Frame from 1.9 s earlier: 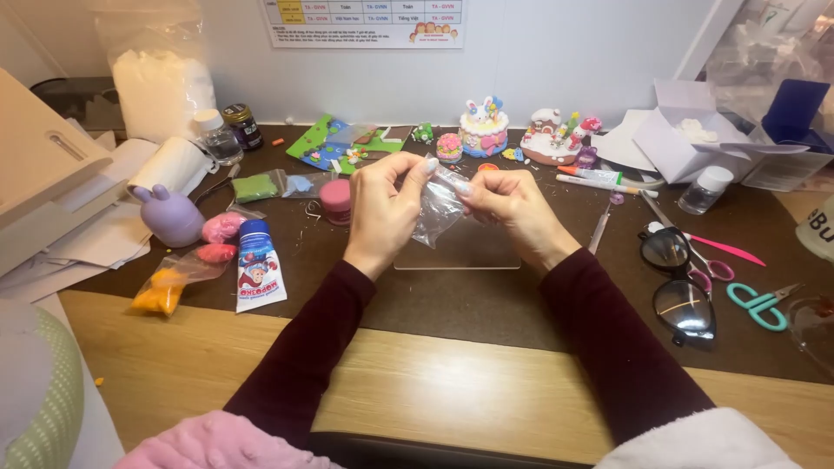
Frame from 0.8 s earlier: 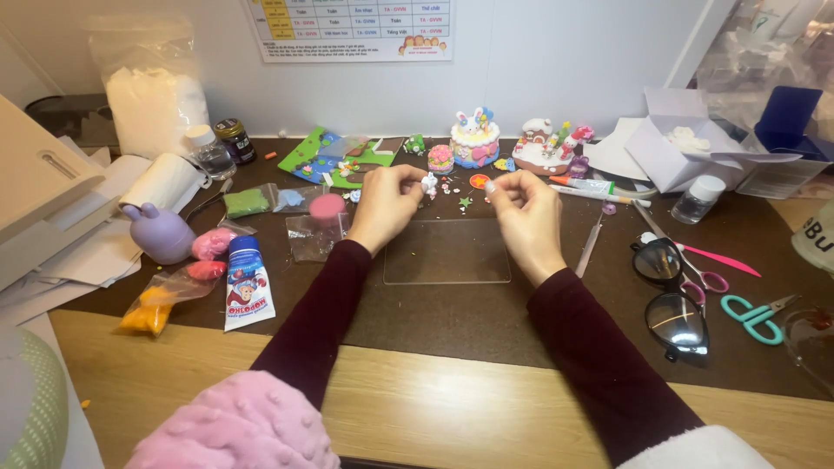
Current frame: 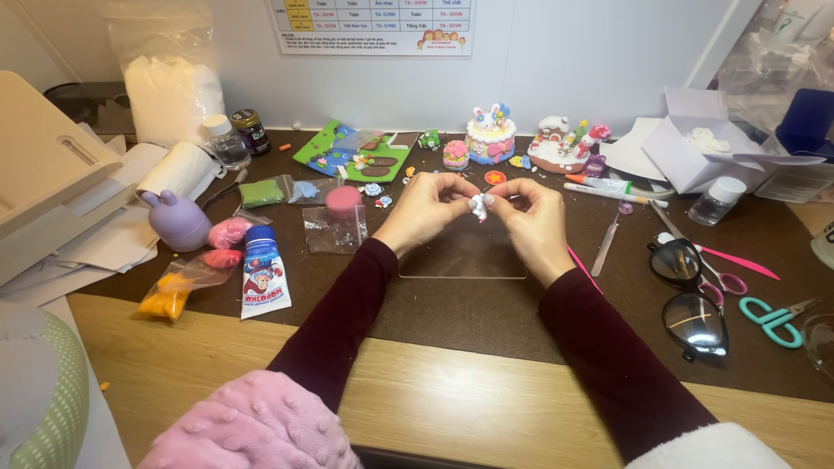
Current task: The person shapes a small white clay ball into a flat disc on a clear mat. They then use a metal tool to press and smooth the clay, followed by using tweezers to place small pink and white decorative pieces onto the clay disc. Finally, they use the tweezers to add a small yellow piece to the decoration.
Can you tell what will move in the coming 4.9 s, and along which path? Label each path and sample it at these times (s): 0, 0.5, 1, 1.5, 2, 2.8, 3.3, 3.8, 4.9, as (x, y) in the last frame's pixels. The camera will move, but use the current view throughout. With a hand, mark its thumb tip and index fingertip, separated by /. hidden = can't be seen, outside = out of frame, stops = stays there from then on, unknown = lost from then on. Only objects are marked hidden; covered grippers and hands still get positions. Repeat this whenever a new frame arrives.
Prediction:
white clay lump: (478, 206) (464, 198) (466, 193) (473, 203) (480, 208) (459, 213) (466, 219) (460, 209) (397, 162)
left hand: (474, 206)/(480, 197) (456, 199)/(461, 189) (457, 193)/(464, 181) (462, 203)/(473, 191) (476, 208)/(478, 209) (457, 198)/(465, 217) (466, 218)/(461, 224) (451, 199)/(457, 211) (404, 165)/(399, 167)
right hand: (488, 201)/(488, 193) (500, 206)/(497, 201) (483, 213)/(480, 212) (475, 226)/(478, 193) (487, 215)/(483, 214) (460, 222)/(468, 212) (469, 228)/(464, 221) (466, 217)/(453, 182) (460, 242)/(452, 219)

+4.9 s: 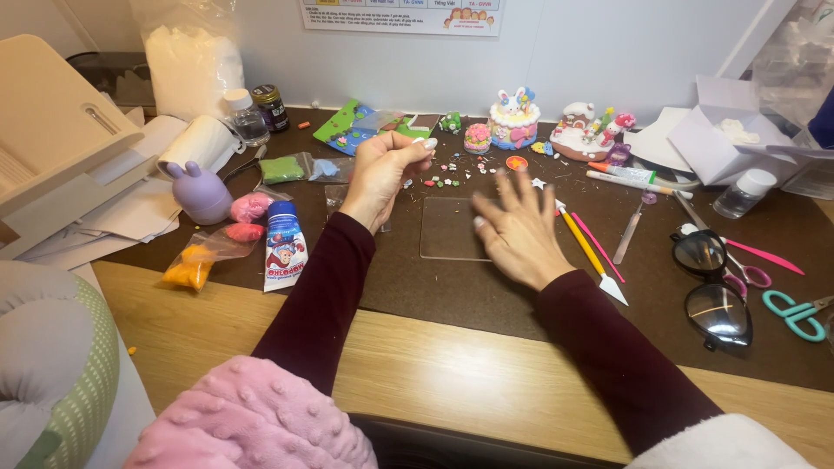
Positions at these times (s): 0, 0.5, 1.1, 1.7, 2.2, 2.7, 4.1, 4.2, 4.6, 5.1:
white clay lump: (424, 142) (433, 147) (433, 142) (484, 198) (479, 209) (468, 193) (479, 202) (476, 200) hidden hidden
left hand: (429, 146)/(423, 148) (436, 148)/(430, 149) (436, 140)/(436, 141) (485, 198)/(481, 199) (479, 211)/(478, 216) (465, 182)/(459, 189) (480, 197)/(476, 205) (480, 194)/(469, 208) (456, 181)/(456, 210) (451, 199)/(446, 219)
right hand: (482, 226)/(473, 203) (459, 236)/(451, 224) (478, 221)/(471, 201) (472, 222)/(478, 205) (481, 219)/(481, 213) (479, 199)/(475, 200) (481, 209)/(476, 196) (476, 213)/(470, 201) (486, 221)/(474, 214) (446, 291)/(452, 240)

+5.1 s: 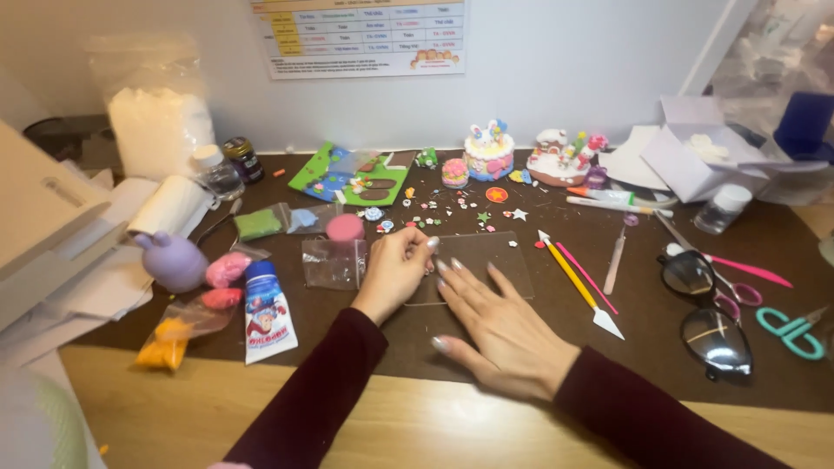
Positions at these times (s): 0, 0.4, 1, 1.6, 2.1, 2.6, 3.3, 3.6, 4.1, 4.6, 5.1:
right hand: (437, 343)/(439, 285) (450, 287)/(455, 251) (436, 307)/(450, 264) (433, 314)/(444, 269) (450, 312)/(457, 278) (442, 298)/(456, 263) (440, 321)/(459, 281) (438, 320)/(454, 292) (461, 288)/(473, 263) (449, 292)/(453, 274) (445, 302)/(465, 284)

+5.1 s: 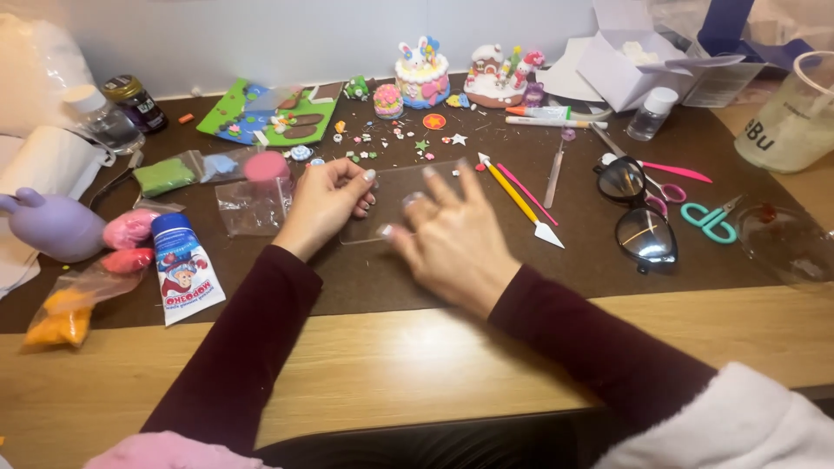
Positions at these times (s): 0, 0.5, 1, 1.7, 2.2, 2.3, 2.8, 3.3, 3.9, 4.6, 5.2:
small clear zip bag: (254, 207) (254, 207) (254, 207) (254, 207) (254, 207) (254, 207) (254, 207) (254, 207) (254, 207) (254, 207) (277, 191)
white clay lump: hidden hidden hidden (406, 179) (401, 176) (401, 173) (379, 167) (371, 171) (366, 175) (414, 185) hidden
small white clay ball: hidden (406, 197) (400, 186) (413, 181) (416, 175) (421, 172) hidden hidden hidden hidden (399, 204)
left hand: (368, 177)/(373, 186) (371, 177)/(375, 185) (385, 174)/(394, 178) (411, 180)/(414, 186) (396, 178)/(398, 180) (390, 175)/(394, 175) (378, 170)/(383, 164) (376, 168)/(376, 168) (370, 173)/(374, 156) (408, 186)/(412, 161) (282, 200)/(262, 193)
right hand: (384, 232)/(406, 213) (401, 212)/(408, 190) (407, 195)/(403, 185) (410, 186)/(407, 181) (420, 179)/(418, 176) (424, 176)/(422, 173) (416, 213)/(400, 209) (378, 265)/(389, 216) (386, 231)/(396, 201) (422, 194)/(412, 186) (434, 181)/(413, 180)

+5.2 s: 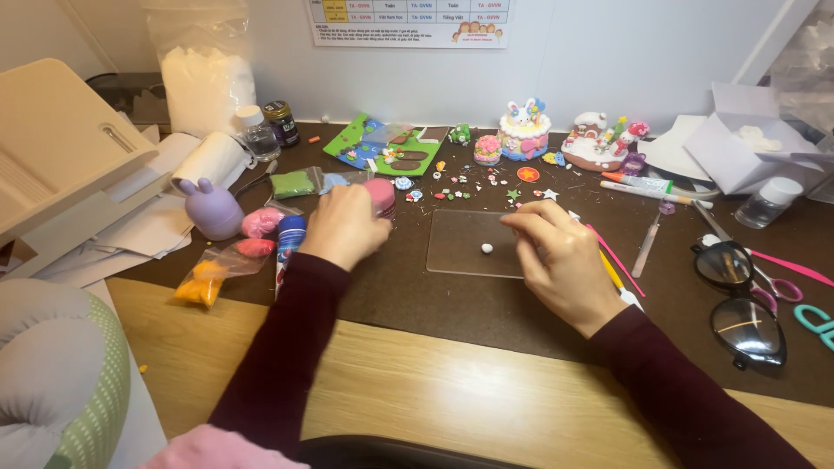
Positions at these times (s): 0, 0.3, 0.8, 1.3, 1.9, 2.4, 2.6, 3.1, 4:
small clear zip bag: (378, 216) (479, 247) (493, 236) (499, 237) (499, 245) (498, 250) (498, 250) (486, 256) (485, 255)
white clay lump: hidden hidden hidden hidden hidden (516, 230) (508, 247) (490, 282) (486, 280)
left hand: (380, 225)/(363, 215) (482, 241)/(483, 251) (487, 240)/(490, 246) (495, 245)/(487, 254) (511, 269)/(512, 212) (515, 266)/(506, 230) (521, 262)/(504, 230) (502, 218)/(503, 221) (497, 223)/(495, 223)
right hand: (523, 233)/(503, 229) (504, 244)/(483, 259) (494, 240)/(510, 258) (508, 239)/(518, 252) (528, 231)/(523, 243) (507, 232)/(516, 223) (523, 213)/(513, 194) (514, 225)/(518, 228) (517, 231)/(510, 239)

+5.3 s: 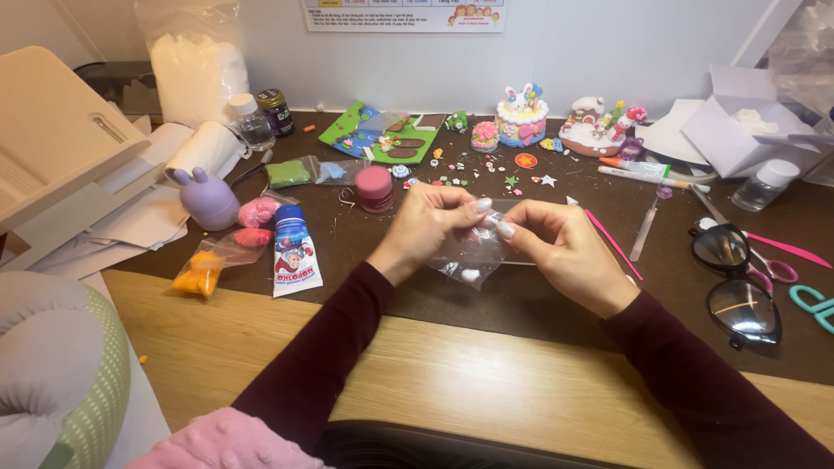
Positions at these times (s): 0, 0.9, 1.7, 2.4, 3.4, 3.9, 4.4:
small clear zip bag: (469, 250) hidden (334, 211) stops
white clay lump: (470, 275) hidden (317, 224) stops
small round pink jar: (374, 189) (382, 184) (499, 190) (490, 223) (542, 180) (536, 189) (529, 197)
left hand: (488, 208)/(487, 222) (396, 200)/(388, 163) (495, 235)/(461, 169) (486, 261)/(469, 195) (513, 250)/(509, 245) (477, 227)/(479, 220) (482, 240)/(489, 220)
right hand: (503, 232)/(494, 241) (485, 250)/(493, 226) (498, 183)/(507, 164) (477, 240)/(478, 204) (522, 181)/(541, 163) (516, 194)/(531, 165) (510, 204)/(518, 173)

